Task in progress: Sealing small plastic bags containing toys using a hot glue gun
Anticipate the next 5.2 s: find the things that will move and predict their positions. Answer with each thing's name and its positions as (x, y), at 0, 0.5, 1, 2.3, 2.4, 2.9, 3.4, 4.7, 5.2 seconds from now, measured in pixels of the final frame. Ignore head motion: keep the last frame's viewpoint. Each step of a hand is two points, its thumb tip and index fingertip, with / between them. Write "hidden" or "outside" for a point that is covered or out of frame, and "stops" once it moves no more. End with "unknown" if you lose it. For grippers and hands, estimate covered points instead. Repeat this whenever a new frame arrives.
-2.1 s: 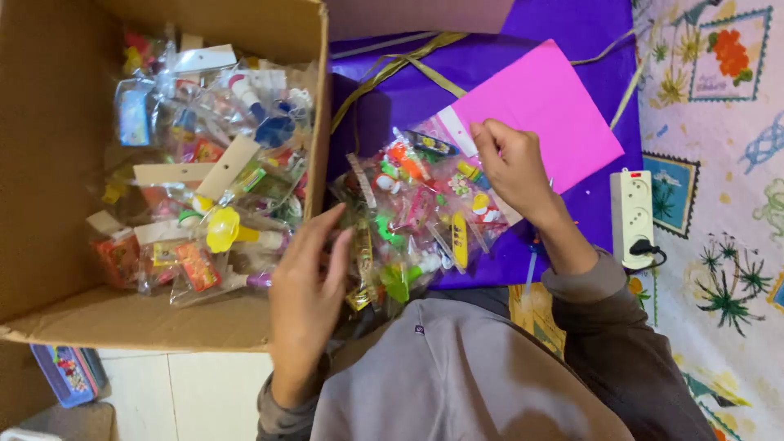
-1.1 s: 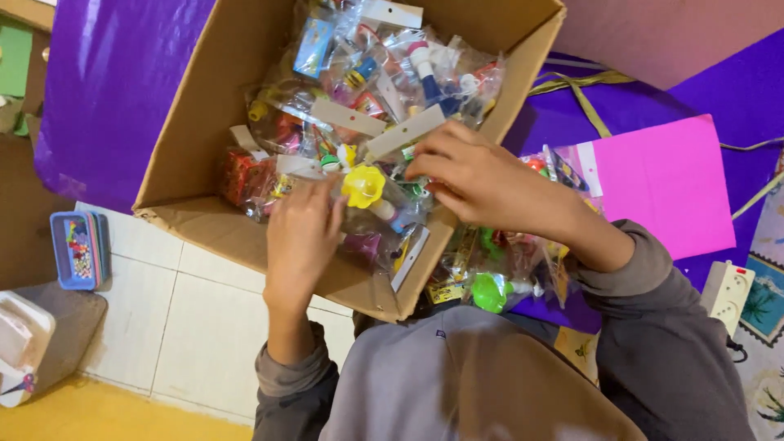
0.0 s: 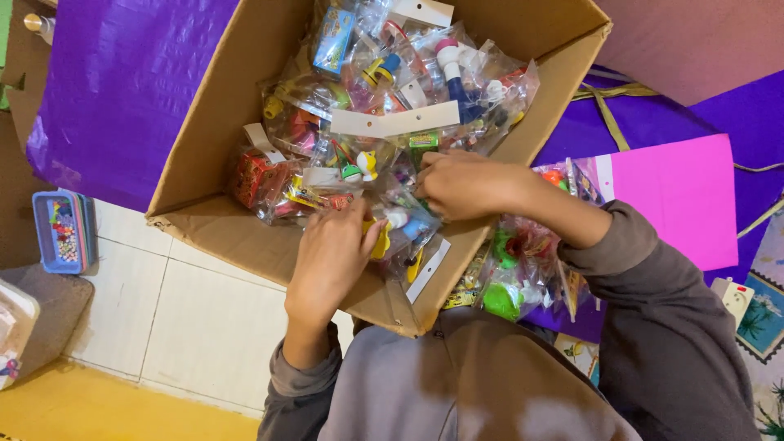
blue hot glue gun: (655, 319) (655, 319) (655, 319) (655, 319) (655, 319) (702, 329) (709, 251) (649, 195) (644, 192)
small clear bag with multicolored toy: (414, 184) (458, 198) (553, 266) (638, 278) (655, 281) (663, 243) (621, 190) (580, 190) (582, 190)
bagged yellow toy trumpet: (385, 230) (381, 231) (350, 242) stops
left hand: (383, 223)/(367, 222) (401, 217)/(393, 197) (551, 297)/(540, 291) (629, 291)/(644, 256) (642, 289)/(657, 274) (665, 245)/(671, 224) (613, 173)/(636, 166) (579, 182)/(589, 166) (582, 181)/(592, 165)
right hand: (429, 202)/(431, 204) (474, 194)/(460, 167) (577, 269)/(576, 238) (651, 359)/(672, 326) (640, 363)/(665, 328) (674, 356)/(699, 331) (683, 258)/(700, 256) (643, 210)/(652, 195) (638, 207)/(647, 190)

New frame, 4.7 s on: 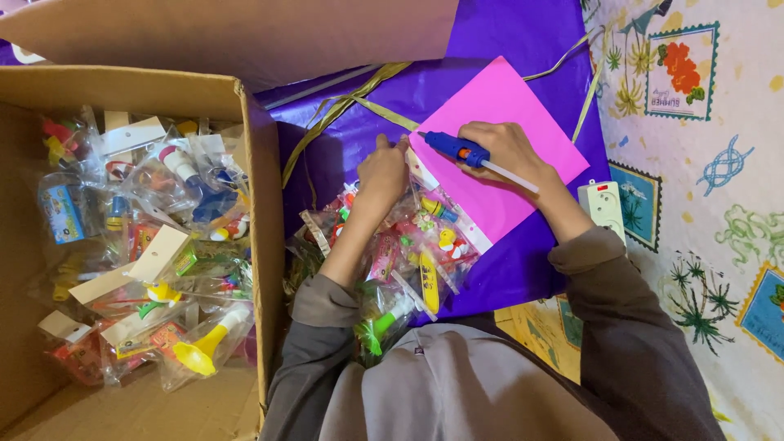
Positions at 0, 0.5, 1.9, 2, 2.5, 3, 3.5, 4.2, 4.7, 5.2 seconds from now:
small clear bag with multicolored toy: (409, 169) (409, 169) (409, 170) (408, 170) (409, 172) (408, 172) (410, 170) (421, 166) stops
left hand: (400, 165)/(407, 142) (399, 164)/(407, 140) (401, 164)/(408, 141) (402, 165)/(408, 141) (401, 166)/(406, 142) (402, 166)/(407, 142) (402, 167)/(408, 142) (408, 148)/(414, 131) stops
right hand: (462, 163)/(462, 145) (458, 162)/(457, 141) (461, 160)/(473, 149) (462, 161)/(473, 149) (464, 163)/(475, 151) (462, 163)/(474, 153) (449, 167)/(462, 163) (440, 182)/(448, 171) (451, 172)/(453, 161) (447, 170)/(451, 160)

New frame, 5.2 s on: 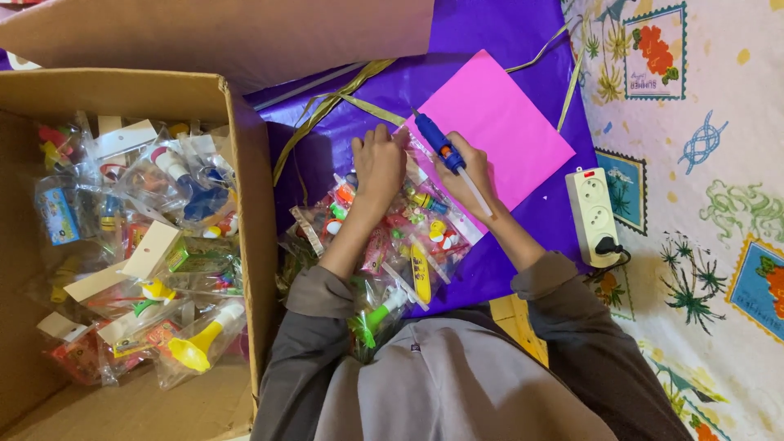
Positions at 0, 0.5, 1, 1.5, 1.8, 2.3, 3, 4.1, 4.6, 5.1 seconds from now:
blue hot glue gun: (439, 142) (437, 141) (439, 138) (448, 129) (474, 141) (455, 163) (448, 160) (447, 158) (447, 153) (450, 151)
left hand: (401, 145)/(406, 132) (401, 144)/(404, 131) (420, 166)/(413, 138) (428, 178)/(415, 141) (421, 166)/(417, 140) (407, 144)/(405, 147) (409, 136)/(405, 146) (408, 134)/(408, 139) (410, 135)/(408, 140) (418, 145)/(415, 143)
right hand: (437, 161)/(439, 151) (437, 161)/(439, 151) (436, 159)/(440, 149) (436, 150)/(441, 143) (462, 153)/(468, 157) (452, 179)/(461, 169) (443, 176)/(456, 166) (445, 174)/(463, 173) (446, 171)/(463, 172) (449, 170)/(458, 167)

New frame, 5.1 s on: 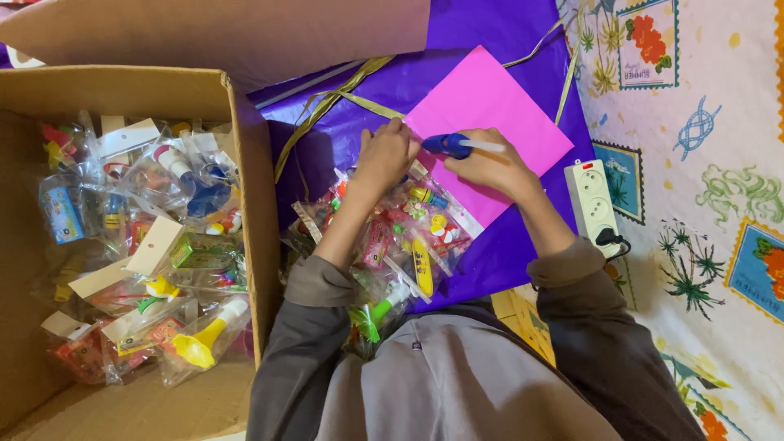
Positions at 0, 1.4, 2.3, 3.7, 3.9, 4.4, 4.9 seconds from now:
blue hot glue gun: (446, 146) (480, 160) (448, 155) (446, 154) (443, 151) (476, 154) (489, 158)
small clear bag with multicolored toy: (413, 154) (417, 159) (408, 150) (410, 153) (411, 153) (420, 161) (424, 166)
left hand: (414, 141)/(410, 140) (418, 167)/(412, 143) (408, 137)/(408, 136) (409, 140)/(409, 138) (410, 143)/(409, 140) (414, 161)/(412, 141) (416, 165)/(413, 147)
right hand: (444, 165)/(454, 162) (472, 177)/(478, 177) (442, 171)/(457, 169) (444, 171)/(456, 172) (440, 170)/(452, 171) (471, 173)/(482, 169) (485, 179)/(487, 174)

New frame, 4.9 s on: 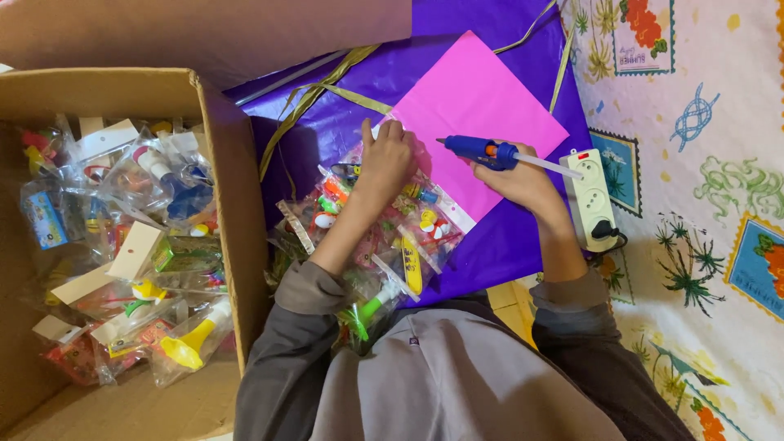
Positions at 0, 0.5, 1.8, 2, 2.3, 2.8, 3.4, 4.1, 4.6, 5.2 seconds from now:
blue hot glue gun: (481, 151) (482, 154) (451, 165) (448, 162) (448, 160) (449, 159) (450, 161) (440, 150) (473, 146) (481, 154)
left hand: (409, 158)/(406, 140) (410, 145)/(410, 137) (408, 139)/(408, 140) (409, 140)/(408, 142) (410, 139)/(408, 143) (410, 139)/(409, 142) (410, 139)/(410, 142) (411, 141)/(411, 144) (415, 155)/(413, 145) (417, 154)/(414, 142)
right hand: (477, 172)/(480, 167) (480, 171)/(483, 172) (445, 180)/(458, 176) (442, 178)/(455, 172) (441, 175)/(457, 173) (444, 175)/(459, 175) (447, 175)/(460, 178) (436, 166)/(451, 170) (463, 161)/(472, 160) (469, 169)/(474, 166)

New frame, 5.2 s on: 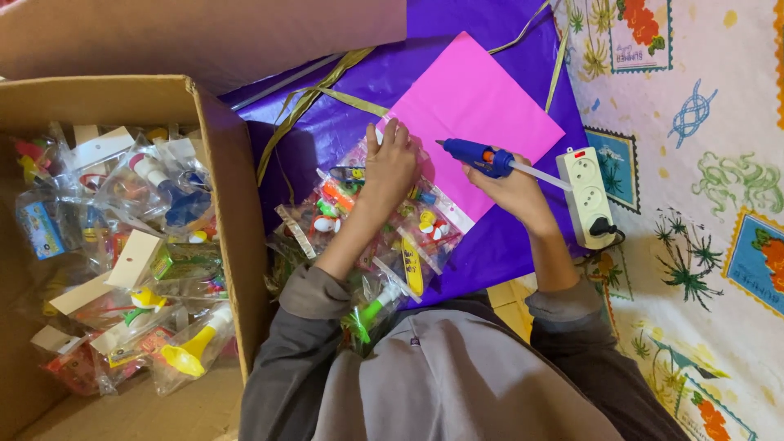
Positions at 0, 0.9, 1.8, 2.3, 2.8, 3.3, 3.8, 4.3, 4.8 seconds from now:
blue hot glue gun: (478, 156) (481, 167) (453, 167) (454, 166) (453, 166) (451, 163) (470, 167) (481, 172) (481, 175)
right hand: (467, 170)/(472, 168) (469, 178)/(479, 186) (443, 183)/(457, 179) (447, 180)/(461, 179) (448, 180)/(460, 182) (450, 177)/(461, 182) (465, 181)/(479, 183) (477, 186)/(487, 189) (475, 190)/(488, 192)

